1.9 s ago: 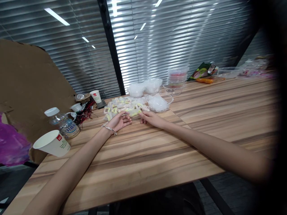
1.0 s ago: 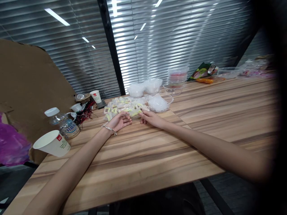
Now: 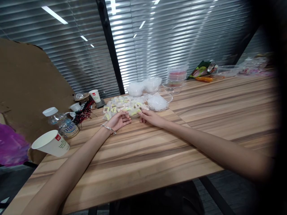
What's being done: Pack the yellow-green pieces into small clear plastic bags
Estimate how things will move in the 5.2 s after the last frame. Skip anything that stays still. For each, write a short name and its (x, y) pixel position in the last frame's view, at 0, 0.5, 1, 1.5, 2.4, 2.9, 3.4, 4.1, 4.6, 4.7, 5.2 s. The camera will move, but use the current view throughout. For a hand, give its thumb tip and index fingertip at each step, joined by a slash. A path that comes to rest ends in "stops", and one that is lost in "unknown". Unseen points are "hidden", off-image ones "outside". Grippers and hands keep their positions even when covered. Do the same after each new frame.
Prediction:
left hand: (126, 114)/(128, 112) (127, 114)/(127, 113) (126, 114)/(127, 113) (127, 114)/(127, 113) (127, 114)/(127, 113) (127, 115)/(127, 113) (127, 114)/(127, 113) (129, 114)/(126, 116) (129, 114)/(126, 116) (129, 114)/(127, 116) (132, 117)/(129, 117)

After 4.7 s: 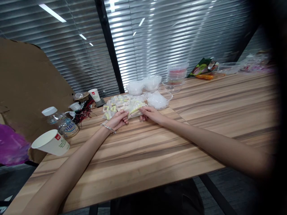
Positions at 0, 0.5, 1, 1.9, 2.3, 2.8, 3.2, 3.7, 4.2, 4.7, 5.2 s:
left hand: (129, 113)/(126, 115) (131, 116)/(129, 116) (131, 115)/(129, 116) (127, 110)/(128, 111) (126, 110)/(129, 111) (128, 111)/(129, 114) (130, 112)/(130, 115) (130, 113)/(131, 114) (128, 111)/(130, 112) (131, 117)/(132, 107) (131, 117)/(133, 108)
right hand: (141, 109)/(141, 117) (140, 110)/(141, 118) (142, 108)/(137, 105) (140, 113)/(136, 109) (141, 109)/(141, 114) (141, 109)/(143, 116) stops

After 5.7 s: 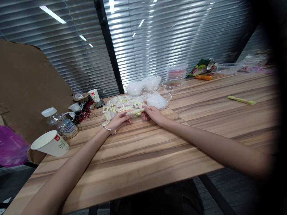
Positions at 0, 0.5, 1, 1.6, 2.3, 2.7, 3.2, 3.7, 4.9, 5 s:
left hand: (130, 116)/(133, 113) (130, 114)/(129, 117) (129, 113)/(129, 117) (128, 113)/(128, 116) stops
right hand: (143, 105)/(143, 115) (142, 106)/(142, 115) (142, 106)/(142, 115) (141, 108)/(142, 116) (142, 108)/(142, 117) (142, 108)/(142, 117) (141, 108)/(142, 117) (140, 111)/(141, 119) (147, 104)/(146, 104) (149, 102)/(148, 101)

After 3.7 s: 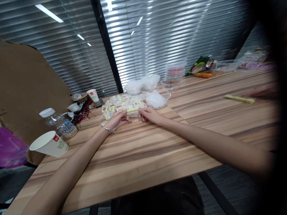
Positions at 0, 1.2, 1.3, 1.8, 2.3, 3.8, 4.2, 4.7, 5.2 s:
long yellow-green strip: (240, 99) (240, 99) (240, 99) (240, 99) (240, 99) hidden hidden hidden (214, 111)
right hand: (139, 110)/(140, 118) (145, 103)/(144, 103) (148, 101)/(147, 100) (150, 101)/(148, 99) (149, 102)/(143, 102) unknown

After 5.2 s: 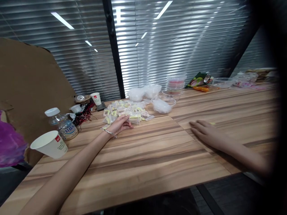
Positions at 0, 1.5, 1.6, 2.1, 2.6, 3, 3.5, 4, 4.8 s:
small clear bag with yellow-green piece: (135, 119) (135, 118) (135, 118) (135, 118) (136, 118) (135, 118) (135, 117) (106, 122) (106, 122)
long yellow-green strip: (212, 124) (143, 127) (141, 127) (141, 126) (142, 124) (142, 123) (143, 121) (143, 123) (143, 124)
left hand: (129, 117)/(128, 120) (127, 116)/(127, 118) (127, 116)/(128, 117) (127, 116)/(128, 117) (128, 116)/(129, 118) (128, 117)/(129, 118) (128, 116)/(129, 118) (125, 114)/(124, 113) (125, 115)/(127, 112)
right hand: (192, 130)/(189, 126) (144, 124)/(139, 121) (141, 126)/(139, 122) (142, 127)/(141, 127) (143, 125)/(138, 123) (143, 124)/(138, 121) (144, 122)/(140, 120) (143, 124)/(140, 122) (144, 125)/(140, 122)

